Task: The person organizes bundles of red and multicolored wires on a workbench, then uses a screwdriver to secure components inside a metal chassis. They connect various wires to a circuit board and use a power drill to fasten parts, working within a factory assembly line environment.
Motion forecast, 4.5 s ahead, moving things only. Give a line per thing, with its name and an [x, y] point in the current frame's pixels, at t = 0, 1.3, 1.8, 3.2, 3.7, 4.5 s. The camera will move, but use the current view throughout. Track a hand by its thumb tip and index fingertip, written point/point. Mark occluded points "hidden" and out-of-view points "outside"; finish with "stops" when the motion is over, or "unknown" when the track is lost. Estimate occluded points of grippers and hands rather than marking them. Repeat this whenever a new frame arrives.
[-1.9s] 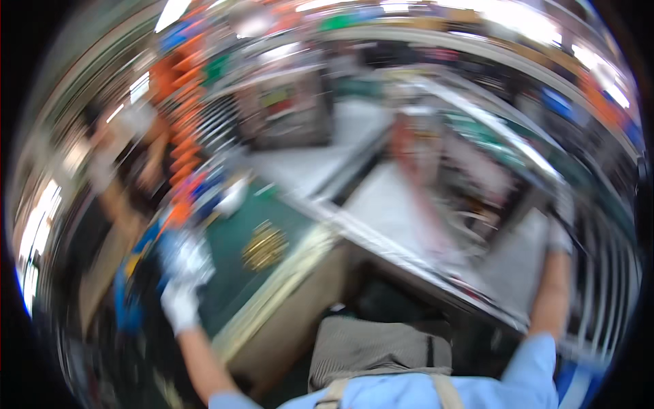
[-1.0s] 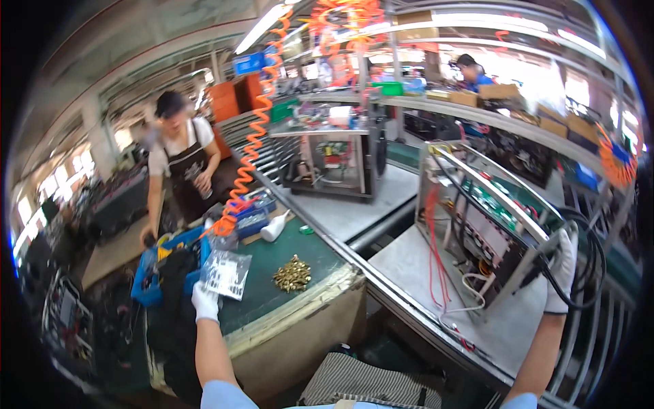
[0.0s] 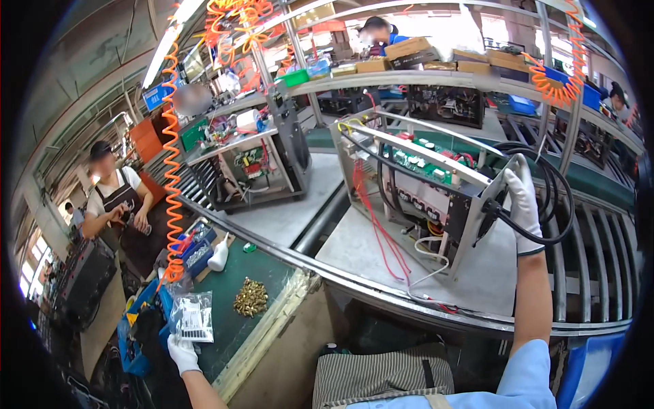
clear plastic bag with white label: [192, 316] [210, 282] stops
open metal chassis with green circuit board: [424, 194] [434, 222] [429, 255] [439, 195] stops
red wire bundle with purple terminals: [383, 237] [383, 237] [383, 237] [383, 237] [401, 239] [384, 240]
left hand: [170, 334]/[176, 330] [347, 178]/[348, 177] [329, 148]/[326, 140] [365, 114]/[366, 110] [368, 215]/[365, 211] [367, 221]/[365, 219]
right hand: [510, 168]/[514, 153] [488, 279]/[495, 272] [499, 290]/[507, 282] [376, 128]/[380, 123] [453, 106]/[445, 114] [381, 272]/[391, 251]

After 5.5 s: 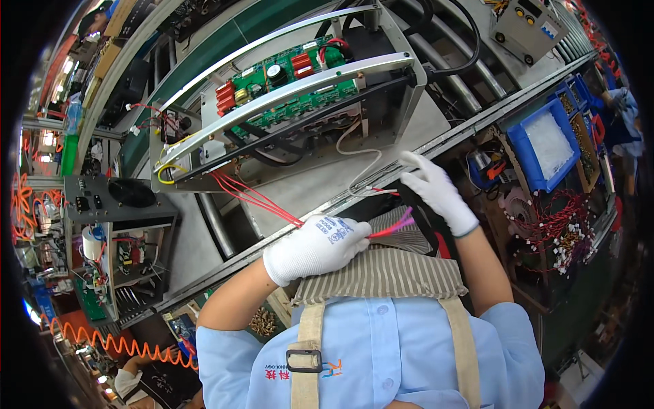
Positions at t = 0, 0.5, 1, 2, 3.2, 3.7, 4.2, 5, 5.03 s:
red wire bundle with purple terminals: [286, 215] [269, 208] stops
white-sleeved cable with red end: [368, 164] [333, 164] [342, 198] [337, 200] [347, 148] hidden hidden [358, 144] [356, 141]
left hand: [364, 245]/[356, 239] [336, 189]/[322, 161] [339, 254]/[355, 213] [228, 307]/[219, 281] [373, 152]/[371, 145] [359, 153]/[357, 145] [352, 155]/[353, 139] [313, 73]/[317, 74] [316, 73]/[321, 80]
right hand: [403, 176]/[404, 157] [346, 180]/[338, 182] [342, 207]/[346, 161] [276, 308]/[269, 309] [362, 157]/[359, 144] [369, 138]/[364, 144] [367, 136]/[363, 137] [355, 112]/[349, 118] [357, 111]/[351, 117]

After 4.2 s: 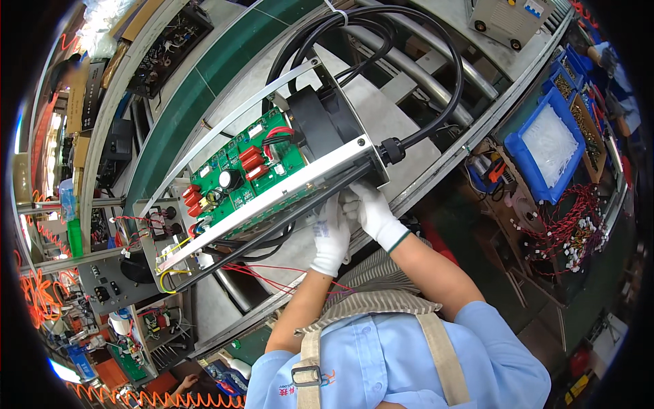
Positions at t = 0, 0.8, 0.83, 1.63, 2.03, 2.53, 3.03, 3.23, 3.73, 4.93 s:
red wire bundle with purple terminals: [268, 274] [268, 274] [268, 274] [268, 274] [268, 274] [268, 274] [268, 274] [268, 274] [268, 274] [255, 256]
white-sleeved cable with red end: hidden [333, 222] [331, 218] [333, 211] [343, 208] [118, 175] [164, 212] [194, 190] [212, 143] [175, 205]
left hand: [339, 209]/[337, 191] [261, 179]/[269, 171] [266, 177]/[275, 175] [305, 154]/[304, 169] [254, 91]/[252, 93] unknown
right hand: [351, 185]/[347, 186] [323, 192]/[319, 198] [325, 190]/[321, 197] [343, 201]/[325, 193] [367, 190]/[352, 187] [94, 225]/[90, 188] [172, 229]/[186, 216] [231, 172]/[266, 172] [236, 134]/[244, 133] [270, 276]/[260, 249]

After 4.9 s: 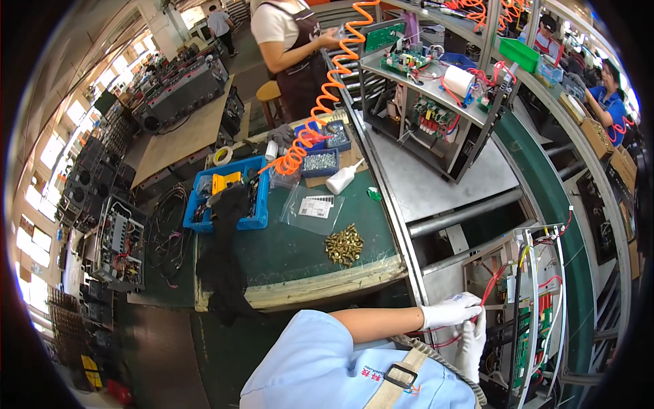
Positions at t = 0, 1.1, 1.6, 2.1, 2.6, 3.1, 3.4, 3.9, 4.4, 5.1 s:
red wire bundle with purple terminals: [480, 305] [478, 299] [472, 309] [453, 283] [471, 310] [459, 294] [476, 297] [487, 319] [466, 337] [474, 282]
left hand: [477, 309]/[478, 305] [404, 248]/[400, 227] [309, 186]/[307, 171] [345, 101]/[338, 80] [341, 229]/[337, 215] [328, 210]/[327, 202] [381, 226]/[380, 217] [469, 312]/[472, 316] [438, 368]/[439, 365] [472, 333]/[469, 334]
right hand: [469, 320]/[480, 306] [470, 306]/[459, 303] [471, 324]/[469, 319] [478, 284]/[467, 282] [458, 339]/[454, 337] [447, 334]/[446, 331] [443, 331]/[441, 328] [456, 335]/[447, 332] [436, 393]/[429, 396] outside/[498, 405]

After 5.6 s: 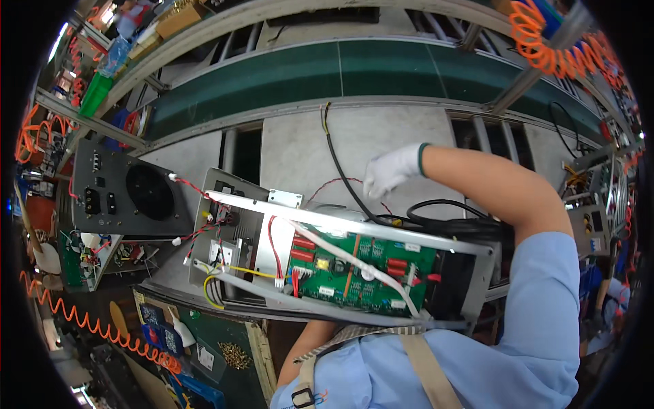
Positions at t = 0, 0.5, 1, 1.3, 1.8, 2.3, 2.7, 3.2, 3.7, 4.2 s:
open metal chassis with green circuit board: [347, 261] [329, 262] [327, 262] [332, 247] [324, 262] [343, 329] [346, 330] [363, 317] stops
red wire bundle with purple terminals: hidden hidden hidden hidden hidden [373, 256] [382, 283] [347, 260] [356, 256] [356, 256]
coiled thick black power cord: [455, 217] [455, 217] [455, 217] [455, 217] [455, 217] [455, 217] [455, 217] [432, 349] [467, 353] [472, 313]
left hand: [338, 251]/[341, 246] [336, 252]/[336, 246] [336, 256]/[335, 249] [343, 251]/[339, 243] [337, 328]/[337, 309] [349, 337]/[344, 336] [342, 366]/[335, 358] [360, 255]/[361, 258] stops
right hand: [371, 200]/[367, 201] [367, 232]/[356, 236] [359, 230]/[354, 232] [348, 221]/[349, 224] [360, 192]/[363, 194] [382, 241]/[386, 239] [398, 270]/[397, 268] [388, 313]/[409, 264] [429, 288]/[416, 234] [429, 368]/[423, 334]

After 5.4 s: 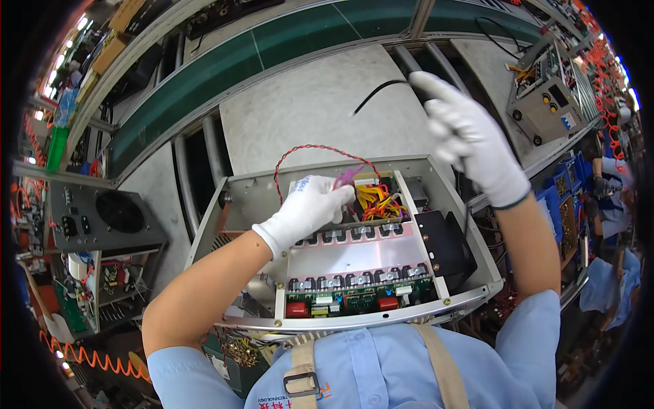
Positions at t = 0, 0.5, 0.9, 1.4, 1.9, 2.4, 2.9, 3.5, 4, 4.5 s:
red wire bundle with purple terminals: [342, 182] [334, 184] [339, 199] [342, 201] [344, 195] [344, 210] [343, 203] [344, 210] [349, 195] [342, 210]
thin black cable with white connector: [393, 84] [355, 142] [396, 130] [385, 155] [351, 120] [388, 108] [380, 145] [380, 146] [361, 130] [383, 143]
left hand: [349, 190]/[347, 203] [344, 190]/[334, 201] [341, 205]/[326, 213] [347, 205]/[333, 214] [345, 196]/[332, 196] [342, 203]/[333, 212] [346, 202]/[333, 212] [349, 201]/[333, 208] [347, 191]/[339, 190] [342, 192]/[326, 203]
right hand: [433, 113]/[413, 86] [362, 165]/[359, 164] [380, 131]/[369, 125] [378, 162]/[373, 158] [354, 186]/[354, 175] [368, 158]/[365, 152] [372, 166]/[373, 166] [373, 167]/[373, 164] [356, 183]/[361, 180] [376, 167]/[376, 166]

